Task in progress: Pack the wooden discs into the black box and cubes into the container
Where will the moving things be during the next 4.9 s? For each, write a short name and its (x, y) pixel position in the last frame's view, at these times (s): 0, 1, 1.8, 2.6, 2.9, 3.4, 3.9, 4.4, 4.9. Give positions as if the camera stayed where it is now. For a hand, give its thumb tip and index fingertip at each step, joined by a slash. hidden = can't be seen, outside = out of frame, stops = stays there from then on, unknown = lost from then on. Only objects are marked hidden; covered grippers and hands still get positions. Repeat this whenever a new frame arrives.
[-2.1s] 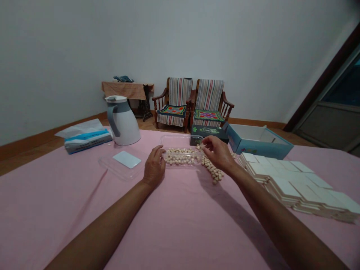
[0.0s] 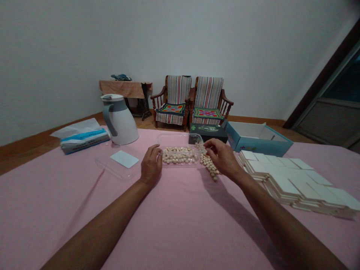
right hand: (208, 151)/(204, 149) (204, 150)/(203, 151) (204, 148)/(200, 144) (212, 172)/(209, 172) (203, 151)/(199, 150) (221, 171)/(219, 171) (217, 166)/(215, 165) (215, 161)/(213, 162) (217, 161)/(213, 160)

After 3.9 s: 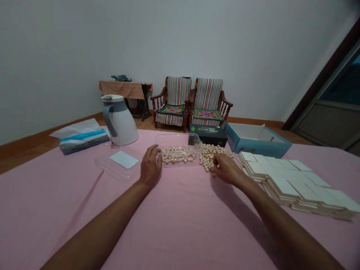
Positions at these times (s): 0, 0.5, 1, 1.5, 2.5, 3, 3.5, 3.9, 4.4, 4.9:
right hand: (216, 167)/(215, 166) (215, 162)/(213, 163) (217, 162)/(213, 161) (218, 163)/(215, 163) (209, 153)/(205, 152) (213, 168)/(210, 168) (216, 164)/(213, 165) (218, 166)/(215, 165) (212, 157)/(208, 158) (214, 170)/(210, 169)

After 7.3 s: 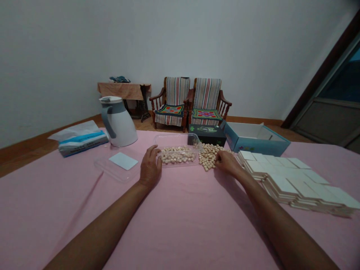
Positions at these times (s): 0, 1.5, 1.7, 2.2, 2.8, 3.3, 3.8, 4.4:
right hand: (219, 162)/(217, 161) (214, 151)/(209, 151) (217, 164)/(213, 163) (209, 141)/(207, 139) (209, 171)/(205, 172) (212, 151)/(207, 148) (234, 170)/(231, 175) (233, 173)/(232, 175)

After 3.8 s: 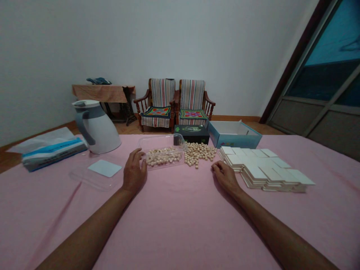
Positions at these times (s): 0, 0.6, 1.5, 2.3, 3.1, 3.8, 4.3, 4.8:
left hand: (145, 160)/(146, 155) (145, 160)/(146, 155) (146, 160)/(147, 155) (146, 160)/(147, 155) (148, 162)/(147, 149) (154, 165)/(158, 155) (164, 173)/(169, 167) (163, 173)/(168, 169)
right hand: (215, 165)/(213, 170) (215, 168)/(214, 170) (216, 168)/(215, 171) (212, 172)/(212, 175) (206, 168)/(205, 169) (202, 169)/(197, 165) (201, 169)/(199, 171) (184, 142)/(180, 142)

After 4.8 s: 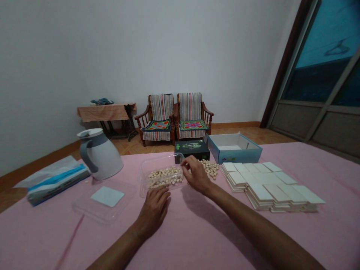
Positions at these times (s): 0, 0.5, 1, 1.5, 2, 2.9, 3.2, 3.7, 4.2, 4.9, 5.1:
clear plastic container: (163, 173) (165, 171) (158, 174) (154, 175) stops
pile of small wooden cubes: (209, 170) (196, 171) (194, 172) (195, 172) (198, 176) (199, 179) (200, 180) (200, 180) (203, 183) (205, 189) (203, 190)
left hand: (167, 201)/(172, 195) (163, 188)/(168, 181) (151, 182)/(154, 182) (192, 188)/(195, 172) (192, 166)/(187, 161) (190, 166)/(188, 162) (188, 167)/(190, 163) (189, 164)/(191, 161) (193, 174)/(194, 176) (196, 176)/(197, 175) (196, 173)/(197, 172)
right hand: (186, 168)/(182, 168) (203, 163)/(200, 162) (200, 160)/(199, 162) (202, 162)/(197, 161) (197, 163)/(194, 162) (200, 163)/(196, 161) (199, 162)/(196, 162) (199, 163)/(195, 162) (198, 175)/(196, 175) (202, 162)/(209, 161) (203, 165)/(209, 162)

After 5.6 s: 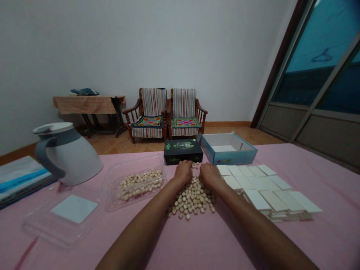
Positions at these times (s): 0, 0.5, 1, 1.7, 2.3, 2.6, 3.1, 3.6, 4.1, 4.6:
clear plastic container: (137, 181) (137, 181) (137, 181) (137, 181) (137, 180) (139, 179) (138, 180) (155, 177) (169, 172) (169, 173)
pile of small wooden cubes: (192, 197) (194, 197) (192, 199) (195, 208) (185, 207) (186, 207) (189, 206) (191, 208) (191, 208) (182, 215)
left hand: (190, 168)/(193, 164) (191, 168)/(193, 165) (191, 171)/(192, 171) (184, 196)/(188, 186) (143, 195)/(146, 184) (130, 192)/(131, 191) (130, 191)/(130, 193) (149, 188)/(149, 190) (164, 180)/(165, 180) (146, 184)/(147, 176)
right hand: (204, 171)/(202, 170) (201, 165)/(197, 164) (195, 169)/(193, 169) (198, 180)/(198, 178) (194, 189)/(197, 188) (169, 191)/(172, 180) (158, 219)/(157, 206) (158, 226)/(155, 208) (161, 223)/(156, 210) (197, 196)/(194, 194)

